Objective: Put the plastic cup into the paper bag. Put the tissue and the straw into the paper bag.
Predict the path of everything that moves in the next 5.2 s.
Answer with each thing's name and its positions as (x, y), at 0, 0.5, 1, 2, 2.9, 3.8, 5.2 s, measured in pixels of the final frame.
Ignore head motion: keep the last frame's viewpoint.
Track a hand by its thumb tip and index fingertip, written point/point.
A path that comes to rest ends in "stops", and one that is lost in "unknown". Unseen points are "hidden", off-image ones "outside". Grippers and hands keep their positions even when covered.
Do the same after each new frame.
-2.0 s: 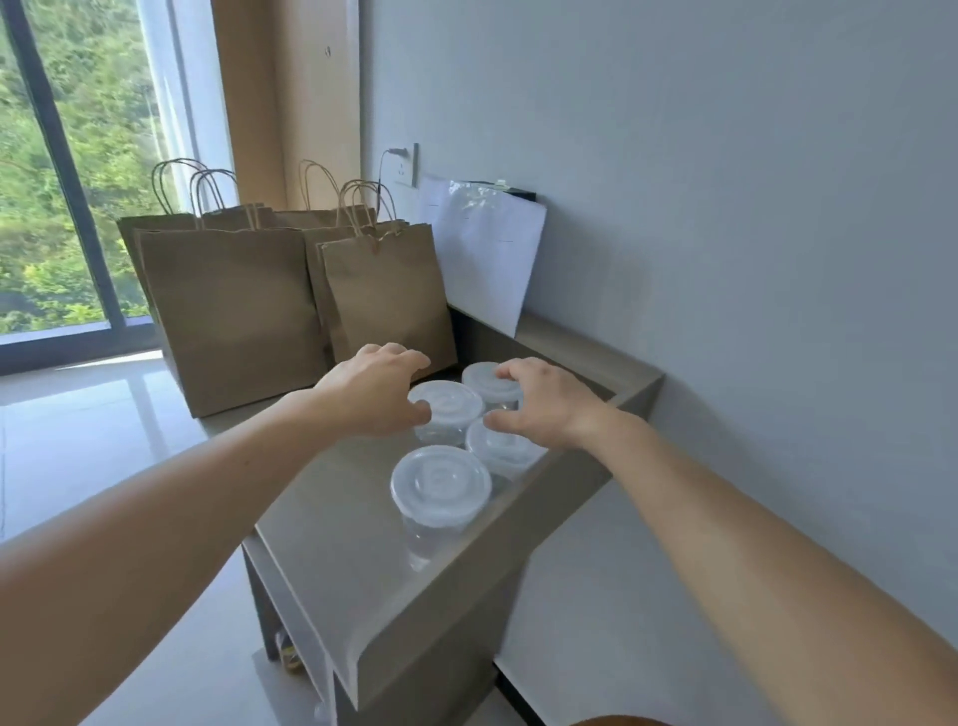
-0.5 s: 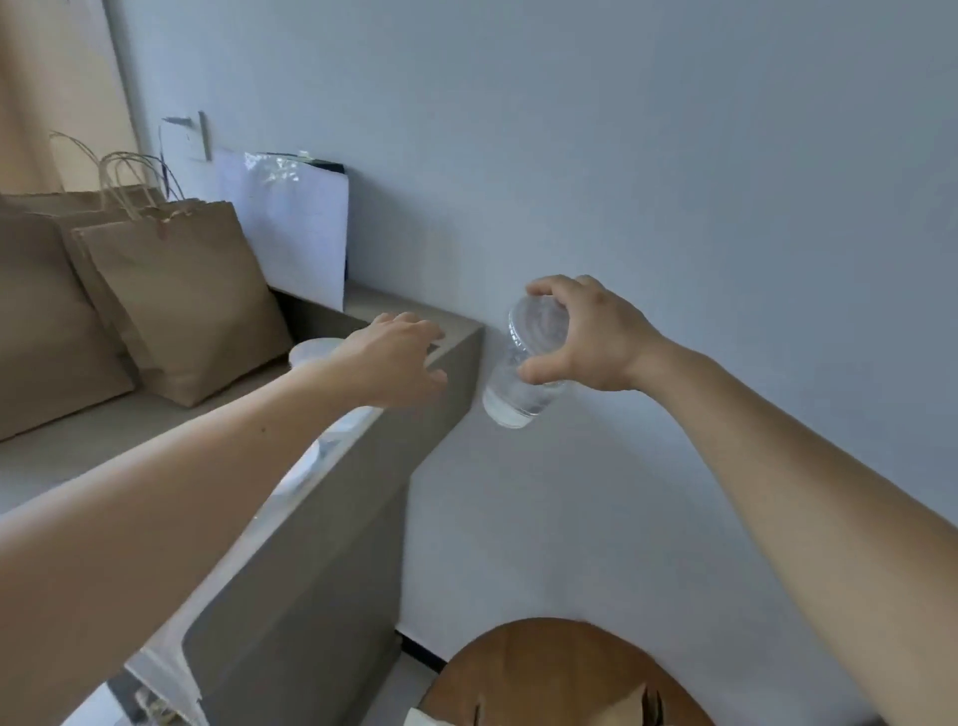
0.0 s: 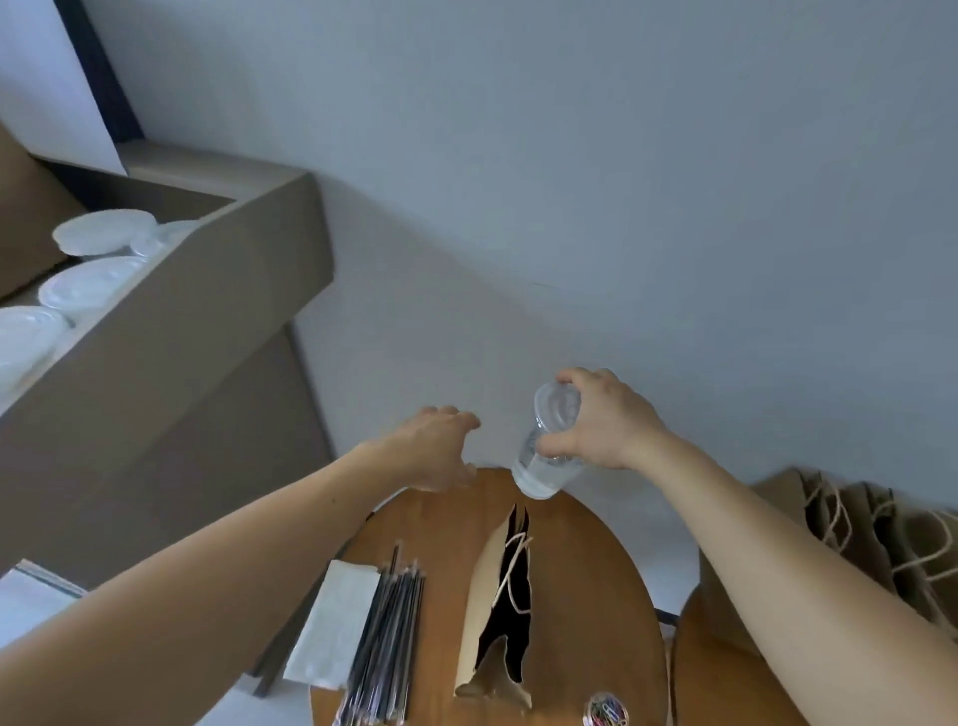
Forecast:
clear lidded plastic cup: (548, 442) (528, 479) (537, 522) (523, 610) (490, 603) hidden hidden
brown paper bag with handles: (497, 614) (498, 618) (507, 607) (540, 584) (513, 579) (507, 596) (507, 596)
white tissue: (332, 623) (332, 623) (332, 623) (332, 623) (332, 623) (330, 602) (348, 599)
left hand: (476, 466)/(476, 413) (504, 606)/(480, 580) (456, 575)/(452, 598) (466, 589)/(465, 599) (462, 572)/(461, 591) (324, 556)/(331, 547) (342, 579)/(344, 582)
right hand: (534, 445)/(555, 373) (518, 484)/(547, 425) (531, 542)/(544, 463) (524, 646)/(524, 573) (505, 599)/(497, 573) (369, 588)/(380, 593) (412, 629)/(422, 626)

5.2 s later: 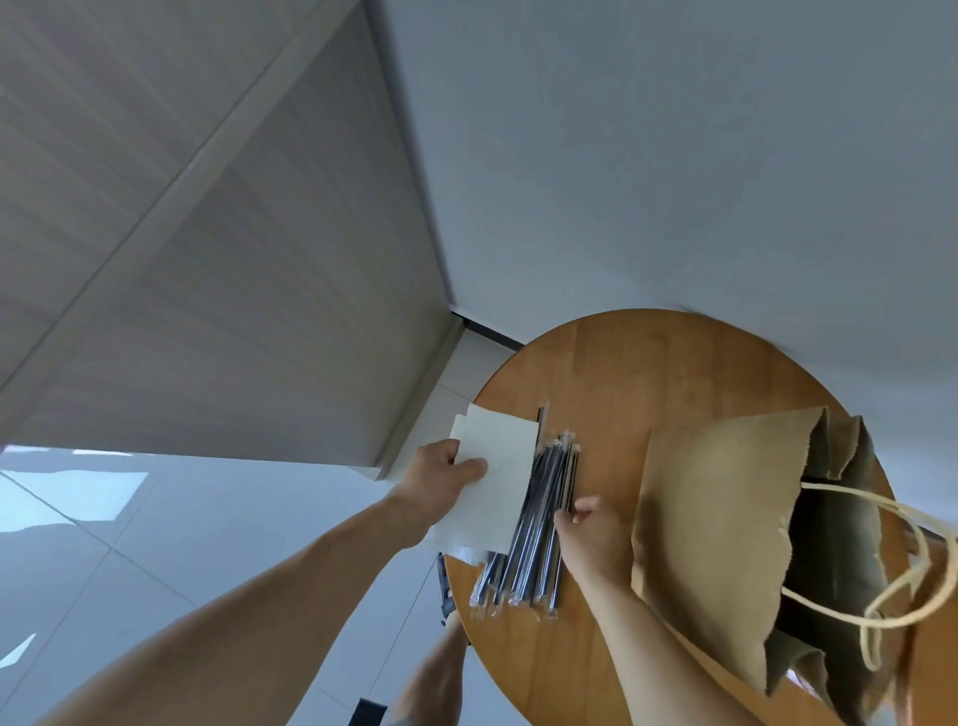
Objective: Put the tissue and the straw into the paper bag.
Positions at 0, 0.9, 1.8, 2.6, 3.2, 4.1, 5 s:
brown paper bag with handles: (763, 554) (763, 554) (763, 554) (750, 586) (761, 562) (758, 564) (786, 573)
white tissue: (488, 479) (571, 422) (886, 516) (926, 425) (764, 549) (789, 613) hidden
wrapped black straw: (566, 516) (577, 422) (841, 490) (885, 416) (758, 543) (778, 591) hidden
left hand: (482, 460)/(484, 461) (555, 420)/(573, 427) (872, 464)/(859, 425) (750, 543)/(725, 556) (720, 538)/(708, 570) (737, 550)/(719, 536) (779, 593)/(794, 630)
right hand: (562, 512)/(573, 507) (558, 465)/(571, 447) (830, 482)/(830, 453) (890, 409)/(896, 393) (768, 540)/(776, 548) (786, 514)/(792, 476) (887, 539)/(799, 541)

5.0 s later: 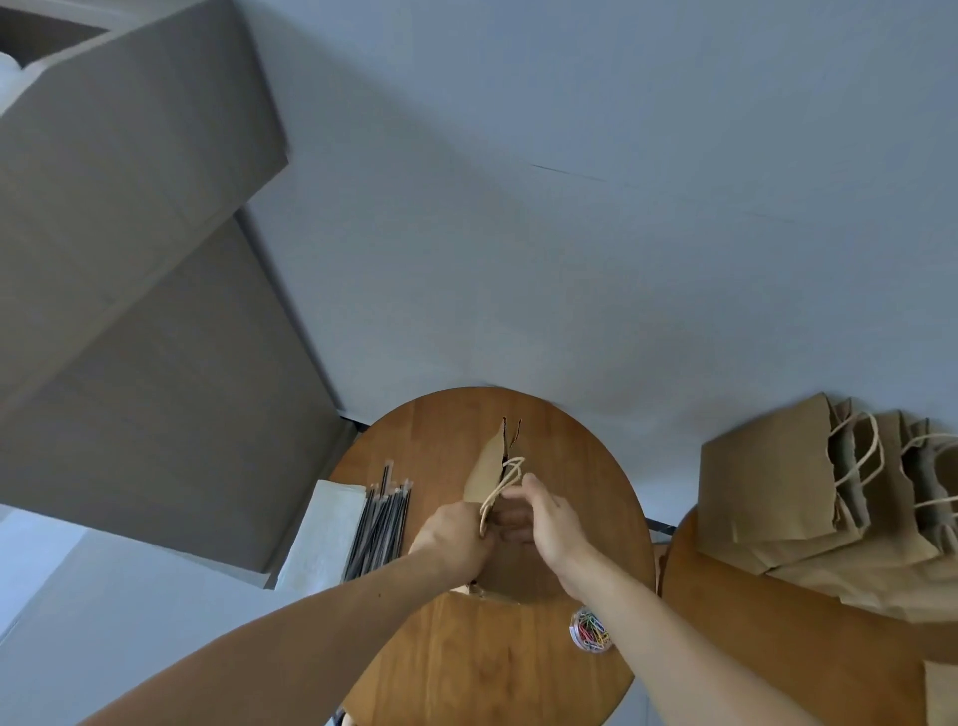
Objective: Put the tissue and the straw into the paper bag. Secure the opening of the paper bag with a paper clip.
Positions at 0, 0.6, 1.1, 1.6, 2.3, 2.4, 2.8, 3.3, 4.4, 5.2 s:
brown paper bag with handles: (506, 524) (502, 514) (514, 496) (519, 492) (511, 500) (507, 502) (502, 504) (494, 504) (496, 506) (506, 502)
red paper clip: hidden (577, 557) (577, 557) (570, 560) (546, 557) (529, 536) (510, 463) (497, 458) (500, 463) (504, 468)
left hand: (486, 527)/(486, 542) (472, 479)/(470, 487) (483, 464)/(484, 473) (479, 466)/(480, 474) (482, 466)/(484, 472) (485, 467)/(484, 475) (489, 467)/(495, 468) (487, 459)/(490, 467) (488, 463)/(487, 478) (434, 495)/(434, 512)
right hand: (524, 476)/(494, 493) (537, 473)/(536, 470) (591, 504)/(590, 500) (574, 557)/(577, 557) (546, 563)/(553, 557) (531, 542)/(537, 538) (511, 459)/(509, 452) (500, 455)/(493, 450) (504, 466)/(499, 456) (559, 469)/(558, 469)

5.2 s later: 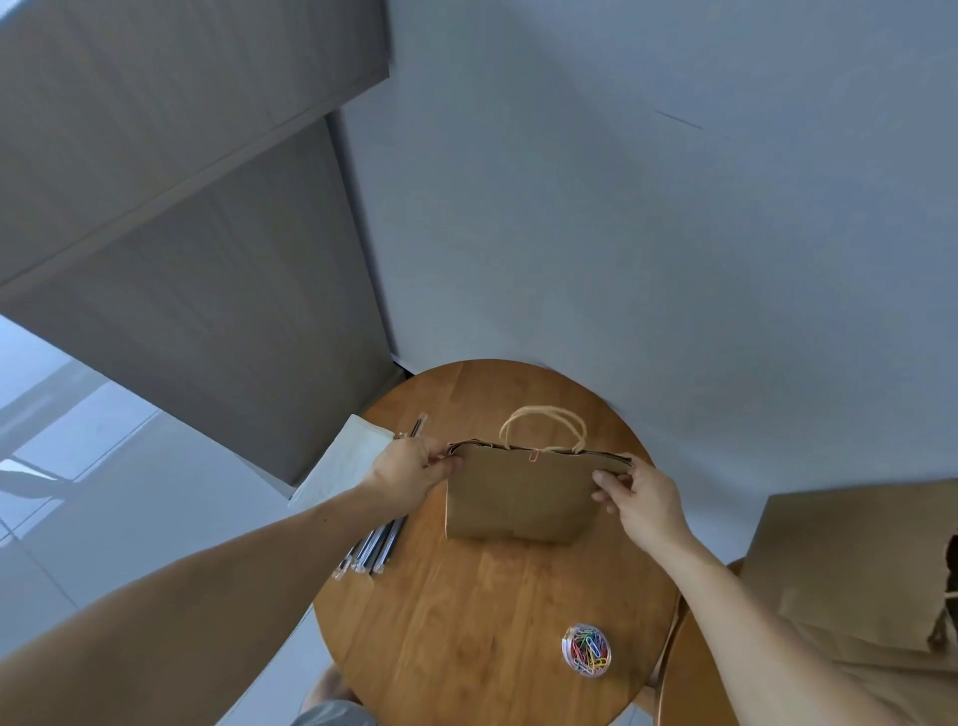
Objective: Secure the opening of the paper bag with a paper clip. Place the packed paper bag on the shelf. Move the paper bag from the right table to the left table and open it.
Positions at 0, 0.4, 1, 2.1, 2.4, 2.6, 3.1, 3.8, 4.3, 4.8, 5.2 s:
brown paper bag with handles: (527, 491) (509, 441) outside outside outside outside outside outside outside hidden hidden
red paper clip: (534, 455) (504, 382) hidden outside outside outside outside hidden hidden hidden hidden
left hand: (454, 461)/(449, 479) (404, 399)/(402, 427) unknown
right hand: (595, 473)/(594, 473) (596, 403)/(592, 411) outside outside outside outside outside outside outside (695, 413)/(769, 390) outside

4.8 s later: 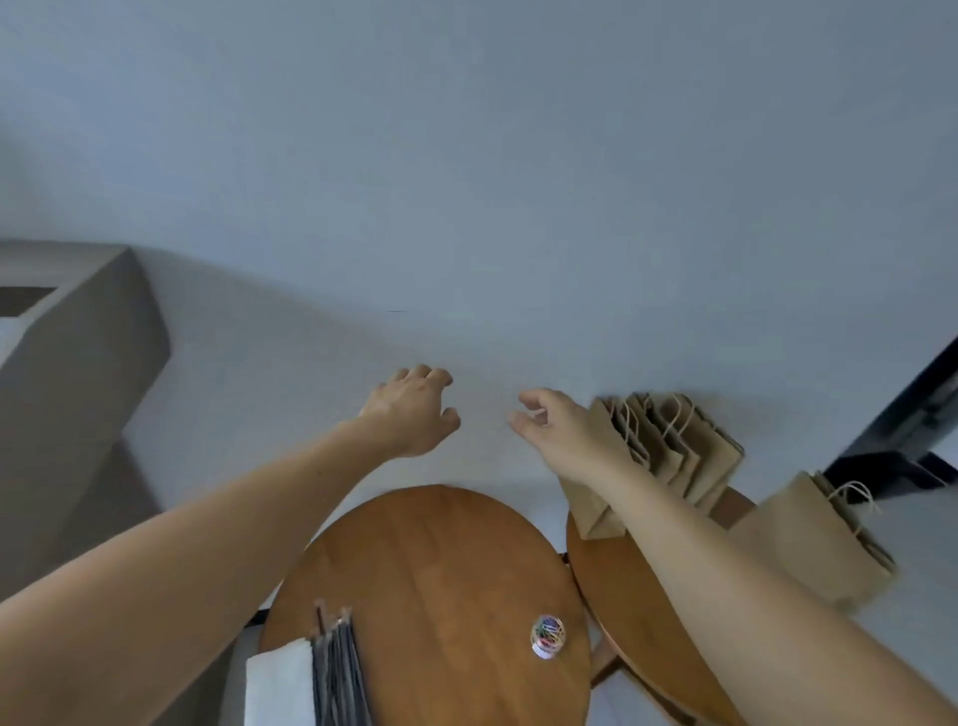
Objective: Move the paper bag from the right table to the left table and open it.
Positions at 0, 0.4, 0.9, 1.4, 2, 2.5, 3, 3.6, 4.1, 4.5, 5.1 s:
brown paper bag with handles: (816, 542) (816, 542) (816, 542) (839, 539) (796, 565) (560, 553) (469, 568) (462, 545) (474, 553) (483, 544) (468, 542)
left hand: (456, 404)/(446, 372) (594, 440)/(587, 413) (762, 487)/(748, 470) (791, 521)/(776, 502) (724, 502)/(708, 492) (514, 498)/(501, 478) (445, 545)/(431, 540) (486, 579)/(449, 559) (445, 572)/(439, 577) (393, 569)/(391, 577) (434, 573)/(399, 535)
right hand: (509, 411)/(520, 393) (666, 465)/(673, 456) (851, 524)/(859, 522) (885, 562)/(886, 569) (806, 527)/(817, 533) (594, 506)/(599, 513) (482, 575)/(494, 574) (472, 553)/(477, 550) (488, 547)/(504, 554) (520, 541)/(529, 535) (501, 542)/(485, 492)

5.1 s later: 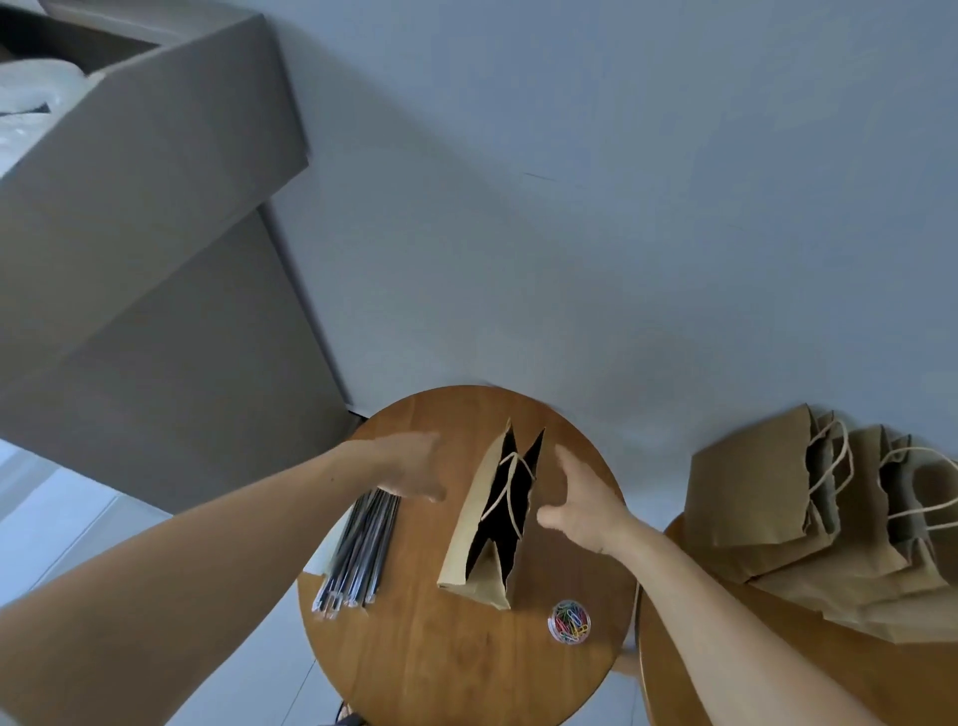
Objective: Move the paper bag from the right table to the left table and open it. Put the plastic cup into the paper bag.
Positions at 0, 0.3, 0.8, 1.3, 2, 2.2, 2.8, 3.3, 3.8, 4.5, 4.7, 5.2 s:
clear lidded plastic cup: (37, 90) (37, 90) (37, 90) (37, 90) outside outside (385, 71) (539, 341) (523, 404) (544, 443) (522, 444) (514, 411)
left hand: (443, 498)/(440, 438) (404, 347)/(399, 296) (69, 147)/(67, 86) outside outside outside (282, 104)/(282, 42) (471, 417)/(476, 365) (478, 518)/(487, 455) (462, 487)/(461, 500) (470, 486)/(469, 504) (468, 490)/(465, 510)
right hand: (532, 511)/(552, 444) (513, 350)/(514, 313) (223, 188)/(234, 149) outside outside outside (316, 42)/outside (520, 336)/(561, 270) (506, 400)/(543, 343) (525, 450)/(547, 380) (501, 449)/(519, 381) (492, 396)/(553, 361)

